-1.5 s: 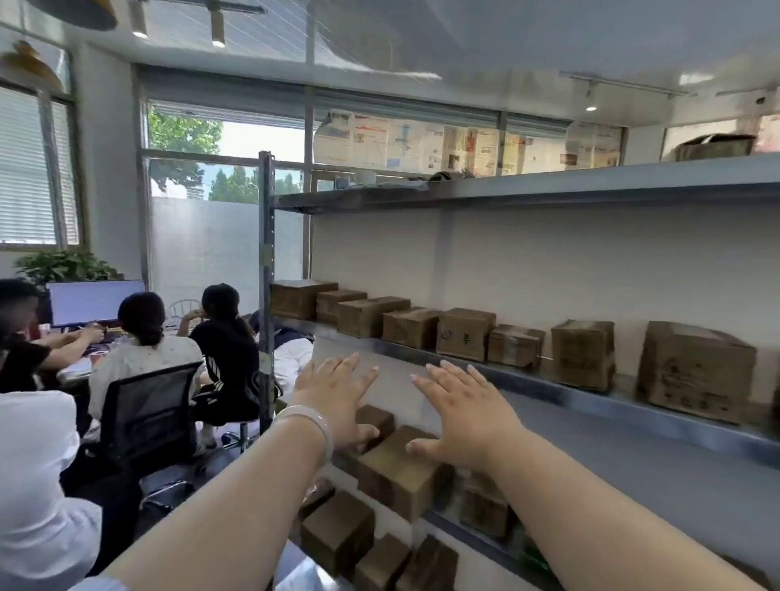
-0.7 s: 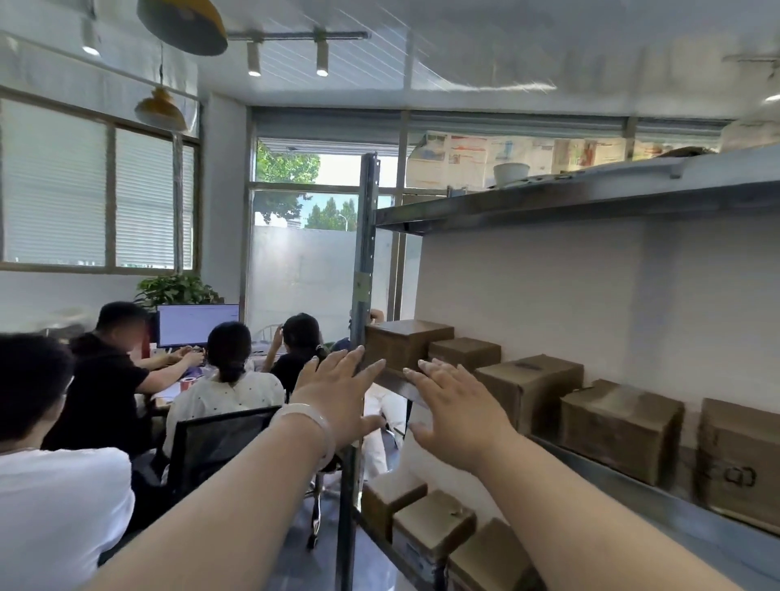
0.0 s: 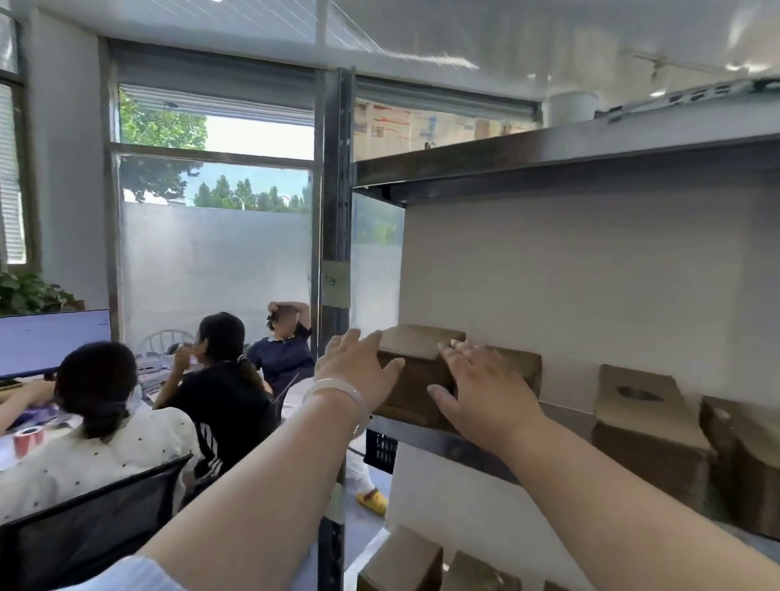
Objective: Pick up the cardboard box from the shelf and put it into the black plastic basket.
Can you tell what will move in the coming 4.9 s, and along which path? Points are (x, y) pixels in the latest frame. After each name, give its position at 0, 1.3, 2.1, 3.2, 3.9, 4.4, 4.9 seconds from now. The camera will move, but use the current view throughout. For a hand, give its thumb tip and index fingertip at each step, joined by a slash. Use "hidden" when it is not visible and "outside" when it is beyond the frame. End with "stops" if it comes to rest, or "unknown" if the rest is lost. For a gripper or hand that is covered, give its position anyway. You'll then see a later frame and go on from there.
wide cardboard box with green note: (417, 372) (407, 333) (420, 317) (408, 314) (745, 376) hidden hidden
left hand: (401, 354)/(379, 325) (377, 343)/(370, 318) (396, 332)/(380, 318) (351, 357)/(340, 306) (663, 427)/(605, 321) unknown
right hand: (429, 381)/(441, 339) (429, 336)/(436, 324) (411, 339)/(461, 313) (419, 348)/(447, 304) (775, 473)/outside unknown

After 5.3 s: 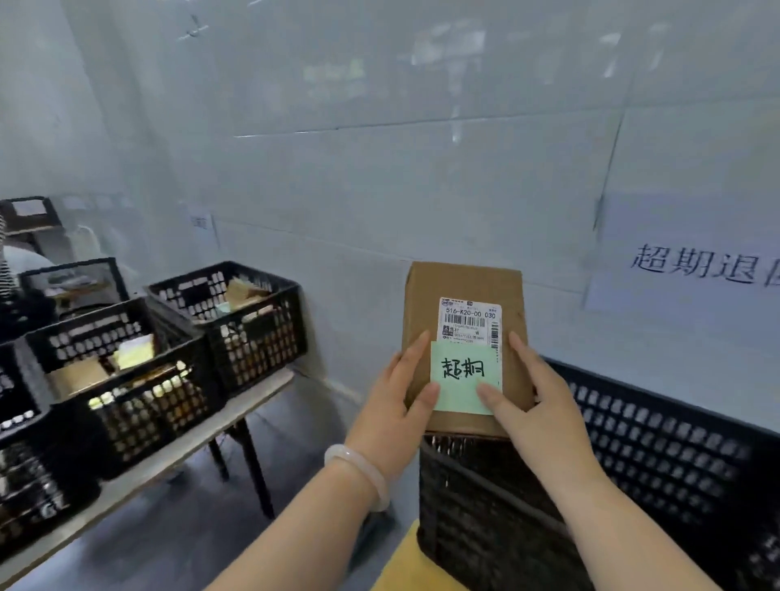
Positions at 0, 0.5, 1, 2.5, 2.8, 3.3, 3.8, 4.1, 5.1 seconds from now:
wide cardboard box with green note: (466, 349) (537, 408) (524, 445) (523, 417) hidden hidden hidden hidden hidden
left hand: (440, 379)/(434, 330) (520, 419)/(517, 371) (506, 448)/(507, 409) (300, 399)/(289, 334) outside unknown
right hand: (476, 387)/(511, 332) (545, 431)/(591, 393) (535, 456)/(549, 436) (327, 407)/(327, 332) outside unknown

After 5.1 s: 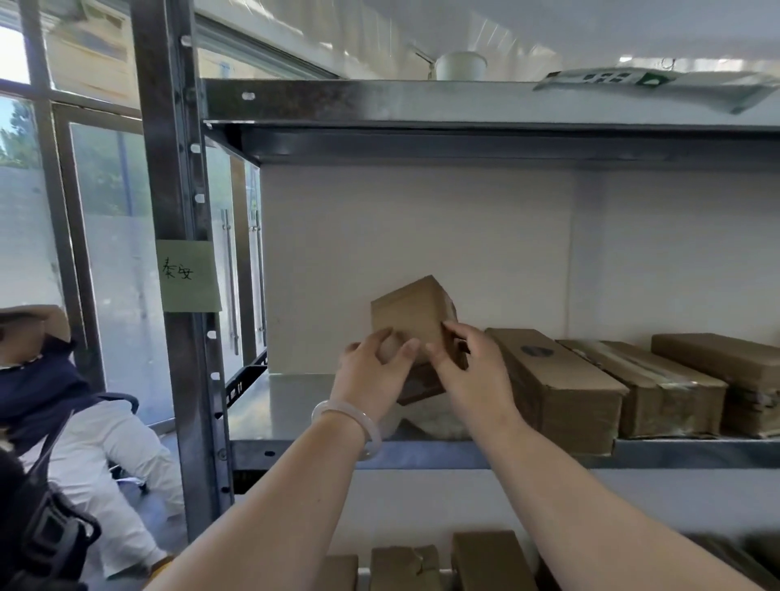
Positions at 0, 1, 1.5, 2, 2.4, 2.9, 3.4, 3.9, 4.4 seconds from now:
small cardboard box with scribbled white label: (417, 335) (417, 321) (398, 348) (384, 375) stops
long cardboard box with blue note: (557, 388) (557, 388) (557, 388) (557, 388) (557, 388) (553, 392) (549, 381) (530, 349) (534, 331)
left hand: (414, 339)/(391, 324) (430, 343)/(375, 311) (367, 347)/(369, 330) (372, 359)/(360, 340) (382, 338)/(363, 304) (526, 343)/(508, 319) (542, 367)/(528, 342) (560, 348)/(507, 313) (516, 341)/(503, 314)
right hand: (429, 340)/(442, 319) (415, 366)/(423, 324) (410, 368)/(421, 331) (395, 366)/(403, 341) (401, 337)/(412, 297) (550, 342)/(562, 318) (564, 354)/(560, 366) (562, 348)/(550, 318) (575, 340)/(561, 327)

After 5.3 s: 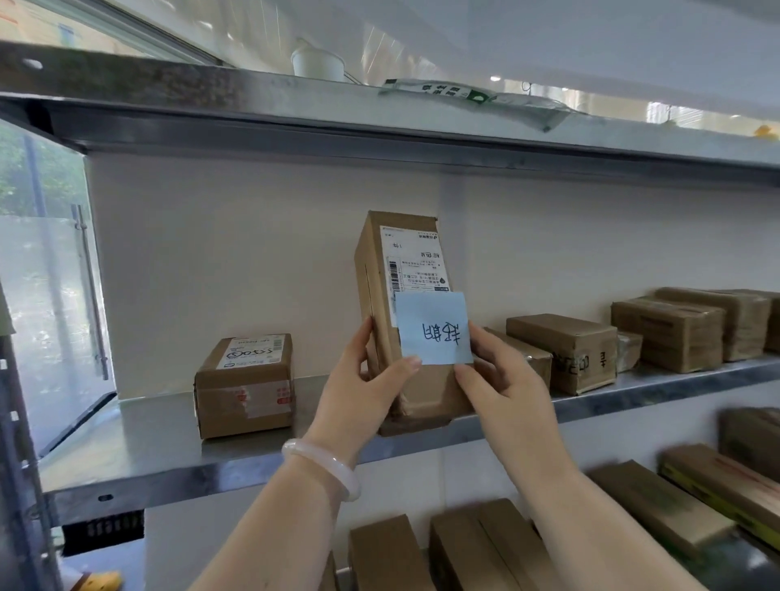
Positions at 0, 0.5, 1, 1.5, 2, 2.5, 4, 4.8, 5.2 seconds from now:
long cardboard box with blue note: (412, 319) (709, 476) hidden hidden hidden hidden hidden hidden hidden
left hand: (418, 351)/(379, 309) (682, 555)/(620, 432) unknown
right hand: (457, 365)/(466, 321) outside unknown

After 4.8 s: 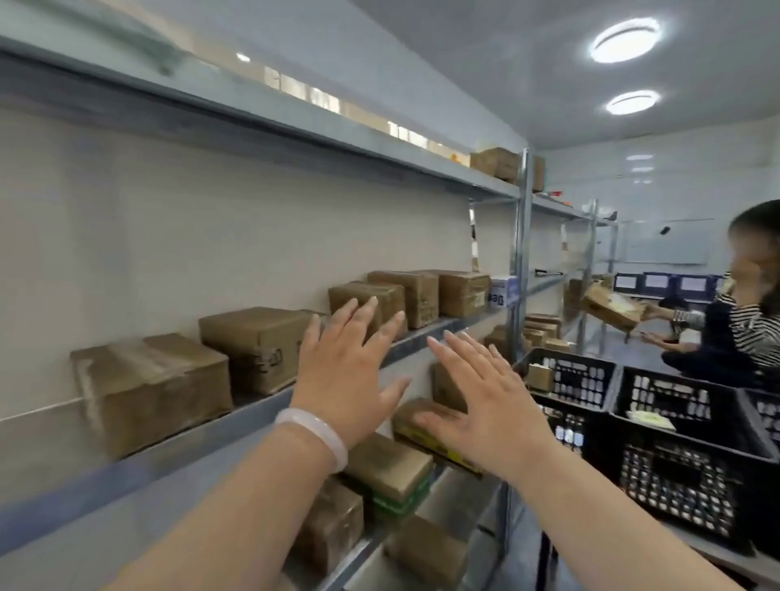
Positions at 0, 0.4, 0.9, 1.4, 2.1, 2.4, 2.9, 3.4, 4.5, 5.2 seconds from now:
flat cardboard box with clear tape: (154, 390) (154, 390) (153, 373) (143, 322) (100, 332) (82, 353) (50, 407) (46, 412) stops
small printed cardboard box with green note: (256, 346) (256, 346) (256, 346) (256, 346) (256, 346) (256, 346) (256, 346) (256, 346) (256, 283) (288, 269)
left hand: (413, 367)/(401, 302) (205, 349)/(195, 291) (124, 396)/(110, 365) (107, 322)/(99, 359) (18, 354)/outside (48, 350)/(33, 360) outside (254, 337)/(234, 299) (264, 304)/(224, 281) (273, 294)/(264, 271)
right hand: (416, 410)/(429, 334) (210, 368)/(217, 301) (181, 354)/(188, 353) (126, 356)/(121, 306) (118, 348)/(127, 317) (91, 369)/(104, 329) (84, 397)/(89, 356) (270, 305)/(268, 276) (276, 314)/(283, 280) (307, 296)/(302, 272)

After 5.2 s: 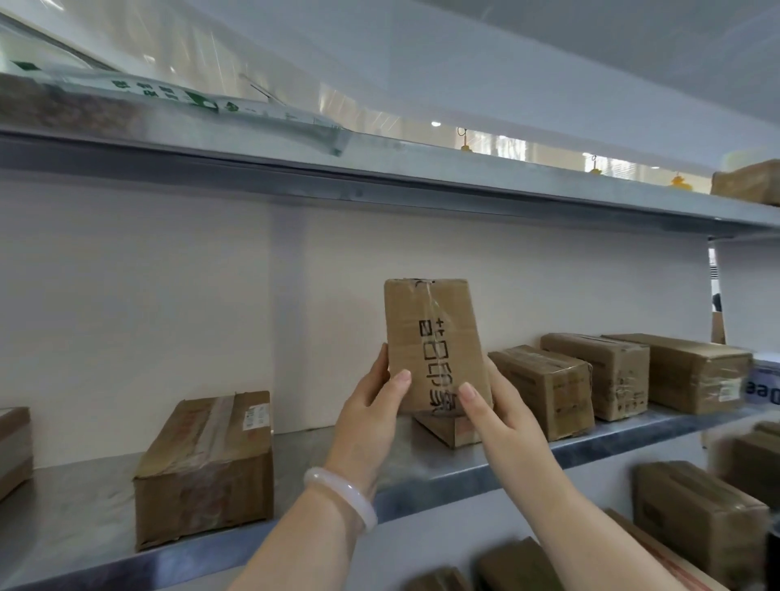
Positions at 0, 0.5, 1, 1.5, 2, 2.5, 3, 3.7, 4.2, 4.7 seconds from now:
small printed cardboard box with green note: (435, 346) (603, 386) hidden hidden hidden hidden hidden hidden hidden hidden
left hand: (416, 373)/(411, 343) (645, 444)/(560, 359) unknown
right hand: (453, 383)/(452, 349) (654, 455)/(642, 392) unknown

